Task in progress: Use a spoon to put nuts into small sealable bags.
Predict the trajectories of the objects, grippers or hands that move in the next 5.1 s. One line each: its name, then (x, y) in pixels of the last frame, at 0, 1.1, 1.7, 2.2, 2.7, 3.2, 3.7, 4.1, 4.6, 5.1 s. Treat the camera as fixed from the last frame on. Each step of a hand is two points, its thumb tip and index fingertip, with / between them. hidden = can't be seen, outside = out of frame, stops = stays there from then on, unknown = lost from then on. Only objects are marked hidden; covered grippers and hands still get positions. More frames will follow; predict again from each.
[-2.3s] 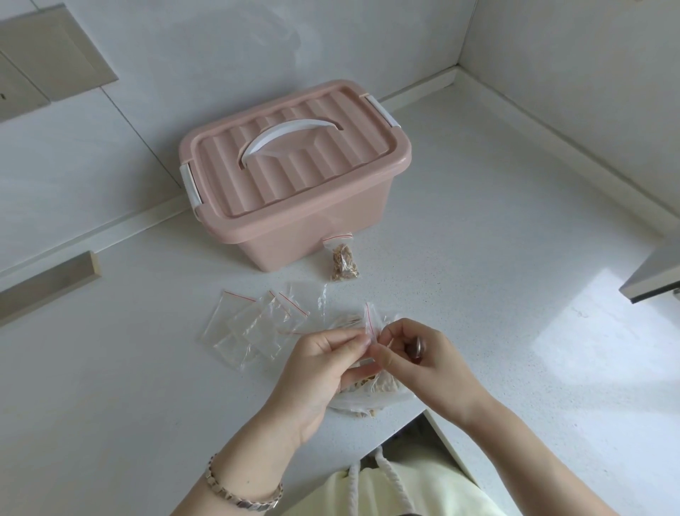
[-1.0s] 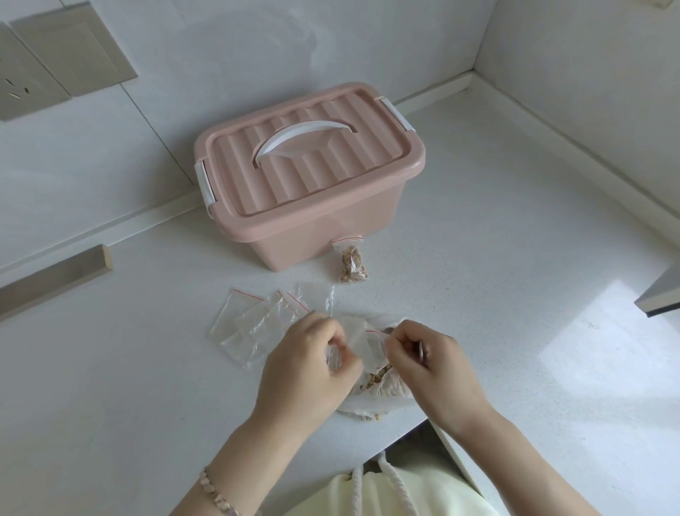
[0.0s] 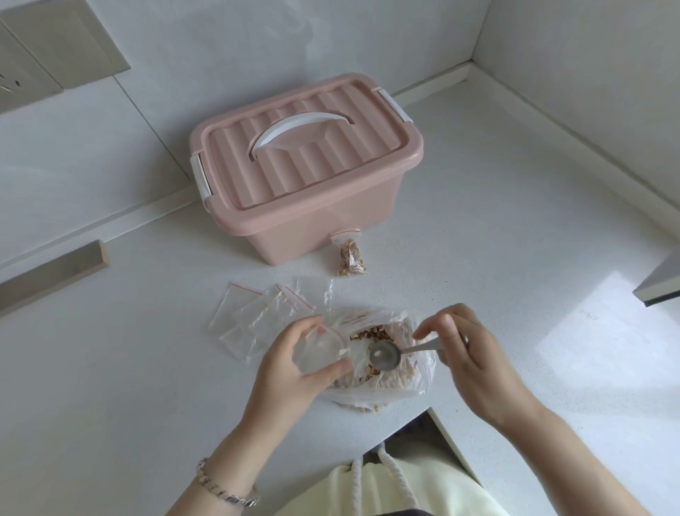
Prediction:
metal spoon: (414, 349) (402, 345) (399, 370) (401, 377) (428, 351) (387, 354) (412, 363) (416, 363) (404, 352) (397, 374)
small clear zip bag: (322, 351) (334, 362) (323, 380) (324, 368) (341, 371) (346, 367) (332, 364) (336, 356) (331, 377) (318, 371)
left hand: (354, 368)/(330, 320) (356, 378)/(346, 337) (343, 394)/(329, 361) (343, 379)/(330, 345) (362, 389)/(344, 340) (365, 380)/(351, 339) (352, 374)/(334, 375) (355, 363)/(327, 371) (355, 385)/(327, 383) (343, 385)/(317, 336)
right hand: (439, 315)/(411, 338) (430, 333)/(414, 346) (418, 349)/(412, 375) (437, 350)/(419, 375) (486, 314)/(461, 345) (409, 344)/(403, 360) (433, 345)/(429, 370) (436, 347)/(433, 372) (413, 346)/(422, 367) (425, 352)/(411, 373)

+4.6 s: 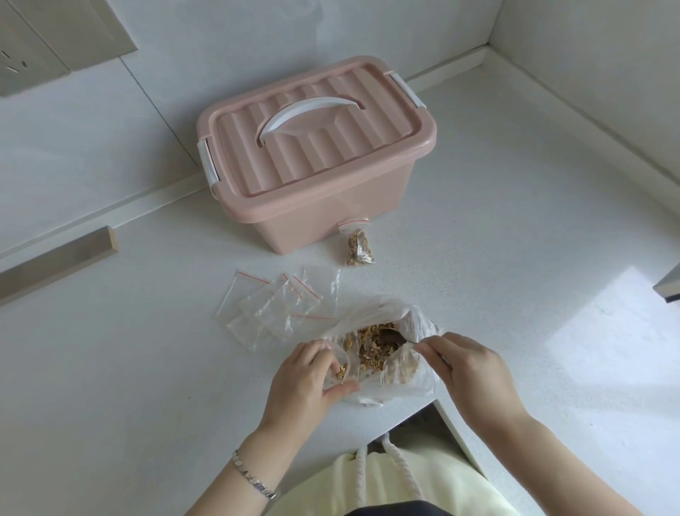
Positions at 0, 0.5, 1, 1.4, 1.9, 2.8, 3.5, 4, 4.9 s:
metal spoon: (412, 344) (404, 366) (425, 362) (415, 340) (429, 351) (397, 376) (427, 343) (420, 338) (410, 381)
small clear zip bag: (337, 367) (325, 361) (336, 359) (352, 366) (335, 361) (321, 362) (345, 364) (331, 363) (322, 368)
left hand: (361, 376)/(333, 373) (349, 376)/(324, 325) (363, 373)/(342, 336) (377, 374)/(356, 332) (364, 371)/(337, 338) (344, 366)/(319, 334) (368, 374)/(343, 330) (358, 369)/(345, 349) (345, 373)/(331, 343)
right hand: (422, 338)/(429, 360) (433, 345)/(418, 365) (471, 342)/(447, 363) (462, 297)/(436, 336) (469, 331)/(444, 356) (422, 352)/(407, 374) (487, 304)/(457, 339) (467, 322)/(441, 344) (447, 354)/(429, 378)

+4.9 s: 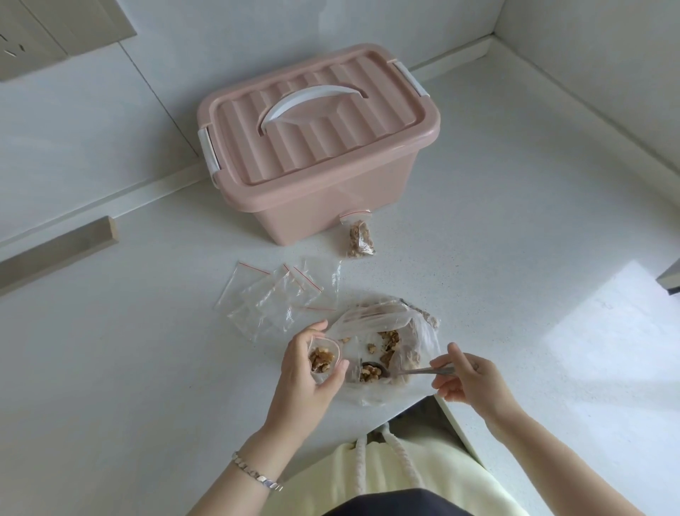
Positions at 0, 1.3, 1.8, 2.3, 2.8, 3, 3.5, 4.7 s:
metal spoon: (410, 371) (426, 340) (407, 376) (416, 367) (410, 339) (384, 350) (414, 354) (442, 337)
small clear zip bag: (323, 357) (331, 357) (311, 354) (318, 354) (342, 362) (339, 362) (314, 355) (349, 352)
left hand: (346, 362)/(332, 333) (354, 366)/(339, 338) (334, 356)/(319, 334) (342, 361)/(328, 333) (363, 367)/(342, 337) (361, 363)/(342, 338) (337, 357)/(322, 333) (363, 358)/(349, 332)
right hand: (447, 345)/(430, 369) (450, 342)/(437, 350) (430, 352)/(417, 375) (461, 342)/(439, 365) (462, 304)/(432, 338) (413, 341)/(399, 361) (433, 347)/(427, 367) (499, 304)/(473, 334)

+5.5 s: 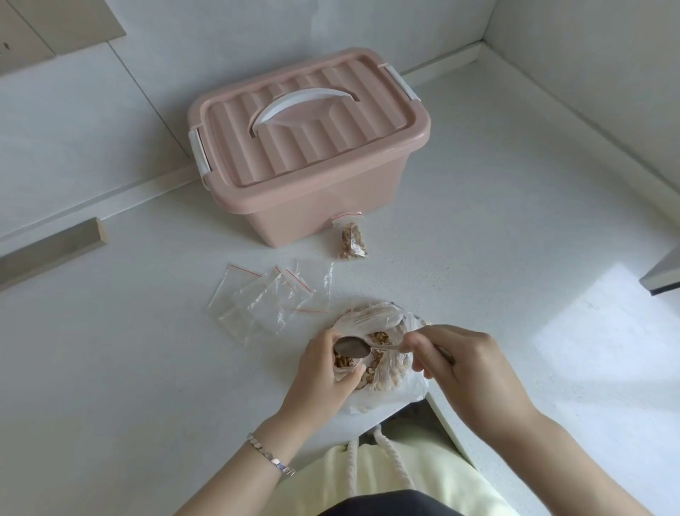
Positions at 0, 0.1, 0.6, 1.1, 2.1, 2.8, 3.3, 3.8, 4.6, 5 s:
metal spoon: (385, 348) (390, 343) (425, 351) (418, 332) (414, 334) (422, 325) (414, 354) (410, 346) (415, 351) (416, 336)
small clear zip bag: (346, 362) (342, 359) (320, 317) (348, 237) (359, 249) stops
small clear zip bag: (279, 298) (279, 298) (279, 298) (279, 298) (284, 298) (357, 319) (361, 315) (357, 331) stops
left hand: (363, 361)/(351, 338) (361, 359)/(347, 338) (345, 318)/(330, 302) (366, 238)/(340, 238) (291, 307)/(271, 292) (348, 320)/(352, 319) (351, 309)/(340, 290) (372, 317)/(377, 334) (369, 326)/(369, 350) (366, 326)/(357, 350)
right hand: (415, 330)/(403, 355) (420, 325)/(406, 352) (458, 316)/(440, 352) (437, 305)/(428, 337) (432, 306)/(427, 340) (425, 275)/(404, 296) (387, 312)/(383, 321) (364, 329)/(351, 327) (364, 333)/(357, 336) (363, 316)/(357, 338)

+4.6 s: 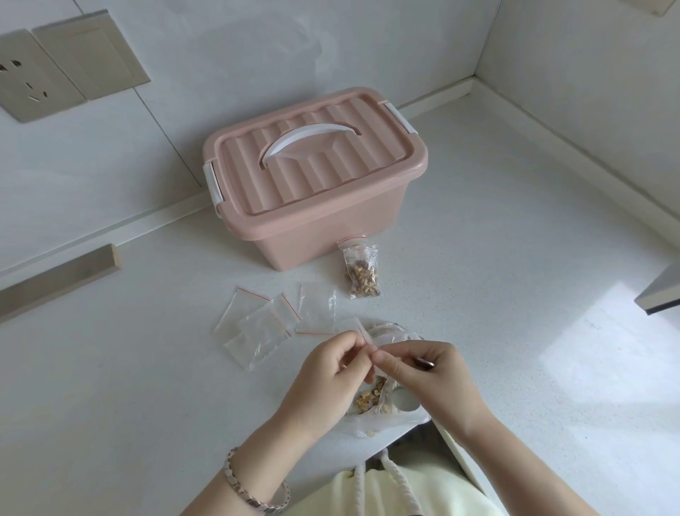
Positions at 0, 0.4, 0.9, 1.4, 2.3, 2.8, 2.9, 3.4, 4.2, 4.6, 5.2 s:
metal spoon: (419, 370) (419, 355) (418, 352) (416, 361) (432, 364) (413, 349) (412, 352) (415, 363) (398, 402) (427, 375) (386, 370)
small clear zip bag: (367, 351) (366, 352) (355, 350) (354, 358) (335, 381) (341, 370) (340, 374) (333, 376) (334, 384) stops
left hand: (375, 346)/(375, 370) (372, 346)/(363, 370) (358, 359)/(362, 321) (389, 387)/(369, 313) (357, 394)/(350, 370) (359, 381)/(355, 357) (359, 389)/(355, 364) (353, 394)/(346, 361) (355, 400)/(349, 367) (356, 394)/(348, 357) (355, 397)/(344, 359)
right hand: (370, 353)/(363, 357) (368, 336)/(363, 358) (379, 339)/(380, 359) (367, 352)/(373, 371) (465, 329)/(443, 356) (437, 353)/(422, 360) (431, 357)/(422, 366) (436, 371)/(426, 375) (426, 376)/(409, 401) (477, 348)/(453, 374) (418, 359)/(404, 378)

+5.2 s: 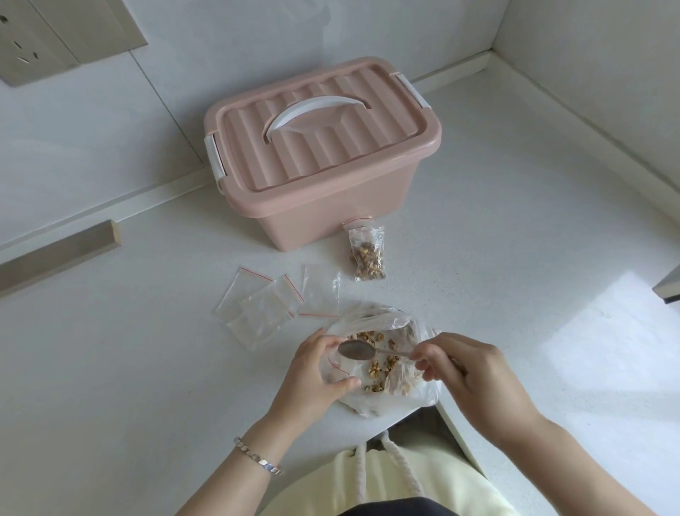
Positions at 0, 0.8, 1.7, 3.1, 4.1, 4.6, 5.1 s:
metal spoon: (393, 353) (406, 366) (407, 348) (418, 380) (407, 349) (392, 352) (404, 367)
right hand: (428, 343)/(411, 362) (437, 348)/(419, 367) (458, 323)/(431, 347) (452, 352)/(434, 378) (442, 340)/(427, 362) (418, 345)/(405, 356) (436, 343)/(420, 364)

